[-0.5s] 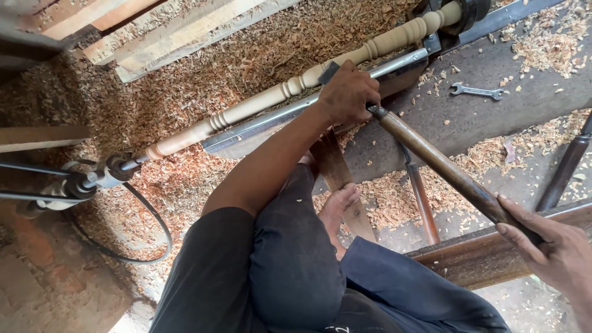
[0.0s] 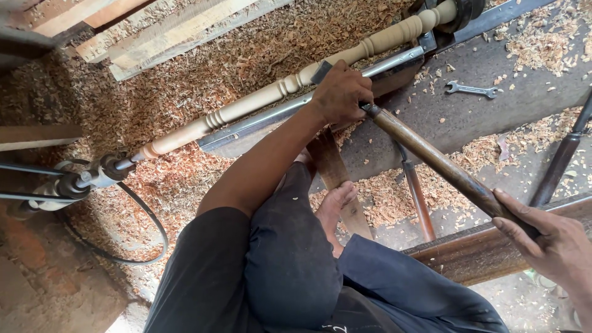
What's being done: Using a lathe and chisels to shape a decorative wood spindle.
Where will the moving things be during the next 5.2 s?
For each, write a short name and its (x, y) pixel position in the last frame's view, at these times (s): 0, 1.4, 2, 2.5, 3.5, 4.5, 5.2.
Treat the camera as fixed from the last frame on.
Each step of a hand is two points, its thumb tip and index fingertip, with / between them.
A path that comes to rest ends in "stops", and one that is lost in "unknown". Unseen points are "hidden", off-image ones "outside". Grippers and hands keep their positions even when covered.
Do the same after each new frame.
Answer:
wide flat chisel with long wooden handle: (431, 158) (442, 149) (443, 147) (396, 177) (367, 187) (372, 190) (377, 195)
left hand: (367, 113)/(368, 109) (371, 103)/(361, 105) (384, 102)/(359, 103) (368, 130)/(373, 120) (376, 87)/(356, 74) (382, 82)/(356, 73) (383, 77)/(359, 72)
right hand: (498, 225)/(503, 193) (527, 215)/(526, 179) (542, 220)/(541, 183) (415, 236)/(423, 200) (356, 244)/(389, 199) (365, 248)/(391, 201) (374, 247)/(399, 194)

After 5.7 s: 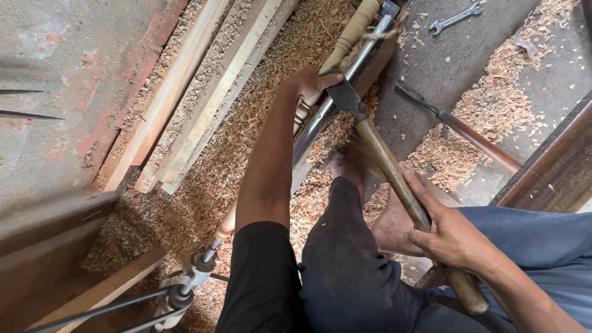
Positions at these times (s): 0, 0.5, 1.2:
left hand: (343, 78)/(326, 91) (343, 76)/(323, 89) (345, 66)/(322, 72)
right hand: (407, 236)/(406, 168) (406, 233)/(404, 166) (395, 232)/(400, 166)

